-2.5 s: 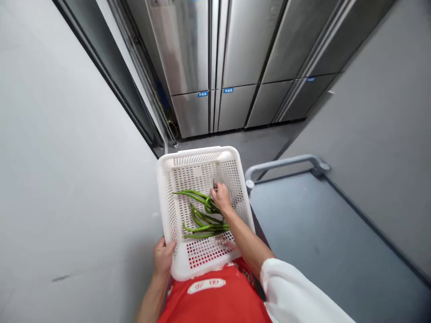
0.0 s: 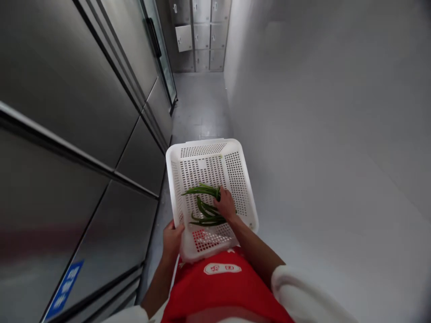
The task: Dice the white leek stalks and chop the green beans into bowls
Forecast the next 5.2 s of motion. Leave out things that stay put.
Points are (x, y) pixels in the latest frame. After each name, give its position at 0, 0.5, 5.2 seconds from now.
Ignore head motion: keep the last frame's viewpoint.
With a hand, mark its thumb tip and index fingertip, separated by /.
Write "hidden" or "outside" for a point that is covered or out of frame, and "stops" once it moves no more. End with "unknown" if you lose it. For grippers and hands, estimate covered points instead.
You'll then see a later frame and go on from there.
white perforated plastic basket: (211, 197) (209, 124) (199, 64)
bunch of long green peppers: (207, 206) (205, 138) (202, 64)
left hand: (184, 226)/(186, 221) (191, 130)/(192, 131) (196, 66)/(195, 71)
right hand: (215, 199)/(218, 186) (212, 135)/(214, 130) (206, 59)/(206, 63)

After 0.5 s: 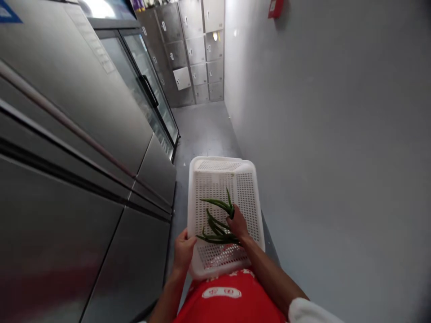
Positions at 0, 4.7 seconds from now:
white perforated plastic basket: (224, 215) (200, 104)
bunch of long green peppers: (220, 223) (203, 103)
left hand: (195, 239)/(198, 233) (196, 107)/(196, 112)
right hand: (229, 217)/(231, 204) (207, 98)/(207, 102)

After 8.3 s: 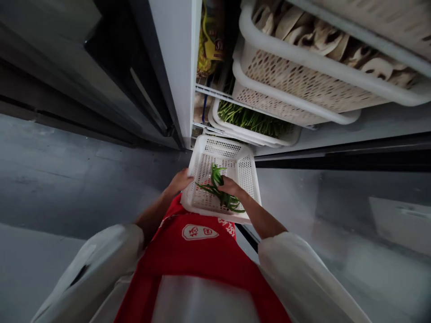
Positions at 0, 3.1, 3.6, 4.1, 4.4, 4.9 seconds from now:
white perforated plastic basket: (222, 178) (232, 195) stops
bunch of long green peppers: (220, 188) (243, 169) (236, 170) (231, 183) (236, 191) (236, 194)
white basket of thin green stalks: (253, 121) (252, 118) (255, 120) (258, 123) (257, 134) (258, 147)
white basket of green peppers: (248, 135) hidden hidden (243, 139) (245, 144) (248, 155)
left hand: (193, 178)/(193, 175) (238, 117)/(237, 122) (239, 120)/(237, 127) (243, 124)/(245, 128) (235, 147)/(237, 150) (232, 169)/(239, 170)
right hand: (219, 188)/(218, 182) (247, 158)/(248, 160) (240, 161)/(240, 163) (234, 173)/(234, 174) (239, 182)/(239, 183) (246, 183)/(245, 182)

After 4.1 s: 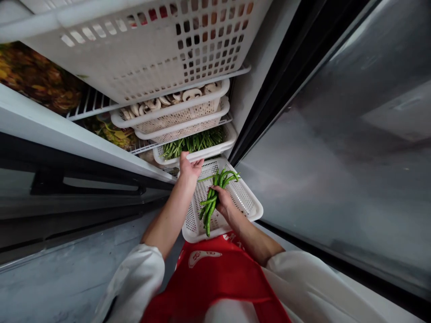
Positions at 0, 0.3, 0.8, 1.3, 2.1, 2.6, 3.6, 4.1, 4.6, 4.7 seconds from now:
bunch of long green peppers: (215, 197) (222, 201) (223, 204) (235, 208) (229, 188) (225, 183) (218, 174) stops
white basket of thin green stalks: (195, 144) (198, 152) (202, 161) (200, 156) (203, 161) (204, 164) (205, 152) (200, 154) (195, 156) (195, 158)
white basket of green peppers: (199, 159) (202, 162) (207, 168) (213, 175) stops
single green pepper: hidden hidden hidden hidden hidden hidden hidden hidden (211, 215) (198, 217)
left hand: (187, 152)/(190, 153) (193, 170)/(195, 171) (200, 188)/(205, 185) (187, 175)/(198, 173) (188, 181)/(201, 179) (189, 181)/(203, 179) (192, 175)/(202, 171) unknown
right hand: (211, 188)/(214, 188) (219, 192)/(221, 193) (223, 190)/(224, 189) (234, 201)/(235, 199) (232, 185)/(233, 180) unknown

